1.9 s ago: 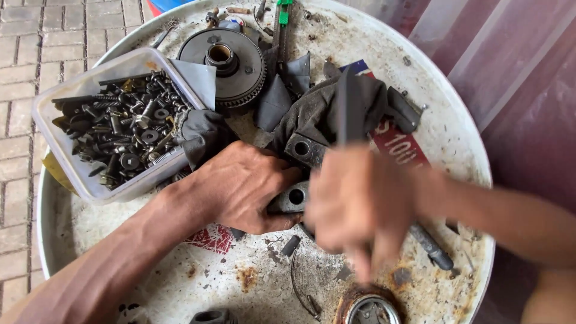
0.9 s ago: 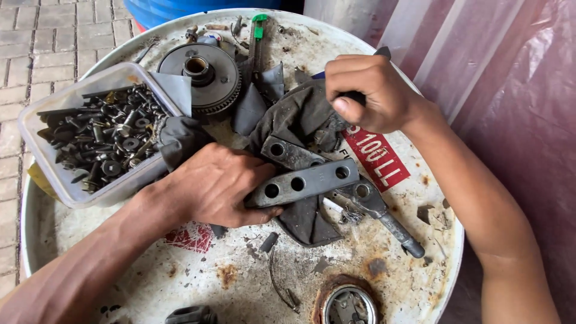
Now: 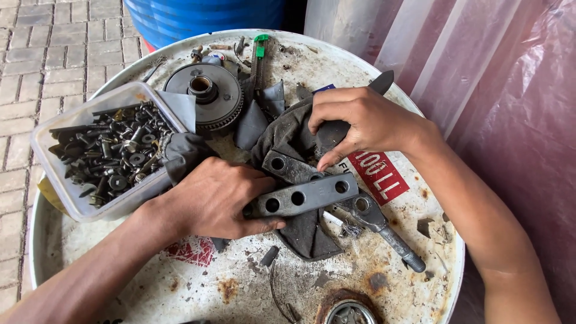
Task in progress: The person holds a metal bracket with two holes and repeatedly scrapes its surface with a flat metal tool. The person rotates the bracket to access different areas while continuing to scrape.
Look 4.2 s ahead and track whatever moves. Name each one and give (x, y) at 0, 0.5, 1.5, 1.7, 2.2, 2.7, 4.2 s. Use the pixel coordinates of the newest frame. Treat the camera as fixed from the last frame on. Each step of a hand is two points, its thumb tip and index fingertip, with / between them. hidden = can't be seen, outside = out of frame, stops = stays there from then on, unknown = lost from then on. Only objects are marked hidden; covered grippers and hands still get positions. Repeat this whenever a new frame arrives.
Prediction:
flat dark metal file: (354, 111) (342, 106) (329, 174) (325, 165) (328, 148) (320, 176) (324, 147)
grey metal bracket with three holes: (303, 197) (304, 202) (297, 208) (299, 206) (302, 208) (282, 214) (302, 203)
left hand: (284, 226)/(256, 199) (283, 229)/(256, 201) (280, 238)/(253, 205) (284, 236)/(253, 209) (279, 236)/(264, 204) (276, 236)/(262, 208) (281, 232)/(248, 207)
right hand: (321, 172)/(314, 135) (320, 130)/(322, 118) (304, 251)/(304, 206) (303, 229)/(292, 195) (313, 202)/(322, 193) (313, 262)/(320, 251) (310, 189)/(327, 188)

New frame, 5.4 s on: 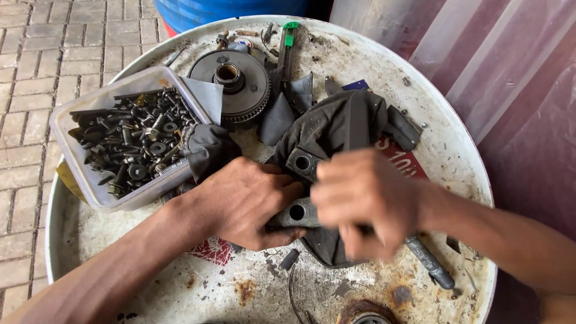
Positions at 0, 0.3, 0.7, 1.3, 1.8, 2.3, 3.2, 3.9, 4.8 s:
flat dark metal file: (358, 162) (357, 146) (358, 153) (352, 150) (348, 196) (351, 155) (347, 190) (348, 178) (350, 181)
grey metal bracket with three holes: (311, 212) (326, 209) (312, 215) (322, 212) (313, 210) (320, 211) (306, 211) stops
left hand: (301, 237)/(279, 200) (302, 235)/(279, 201) (304, 238)/(279, 199) (304, 235)/(275, 202) (301, 235)/(277, 206) (304, 235)/(270, 208) (298, 233)/(283, 203) stops
right hand: (339, 229)/(357, 226) (334, 190)/(354, 195) (332, 216)/(348, 219) (326, 209)/(350, 207) (332, 287)/(348, 280) (334, 206)/(349, 206) (331, 279)/(346, 270) (326, 255)/(346, 255) (326, 270)/(344, 265)

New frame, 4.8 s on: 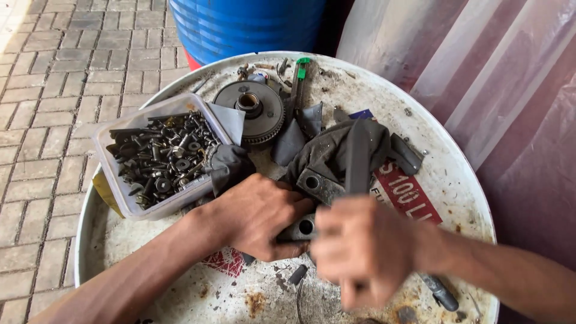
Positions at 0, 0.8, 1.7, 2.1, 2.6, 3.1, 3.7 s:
flat dark metal file: (357, 198) (355, 201) (359, 186) (355, 200) (365, 165) (359, 178) (360, 170)
grey metal bracket with three holes: (313, 226) (313, 226) (317, 226) (319, 226) (333, 223) (316, 226) (333, 223)
right hand: (334, 281)/(351, 276) (333, 277)/(353, 273) (340, 250)/(357, 255) (336, 298)/(353, 278) (345, 208)/(359, 216) (337, 243)/(357, 250) (336, 219)/(357, 217)

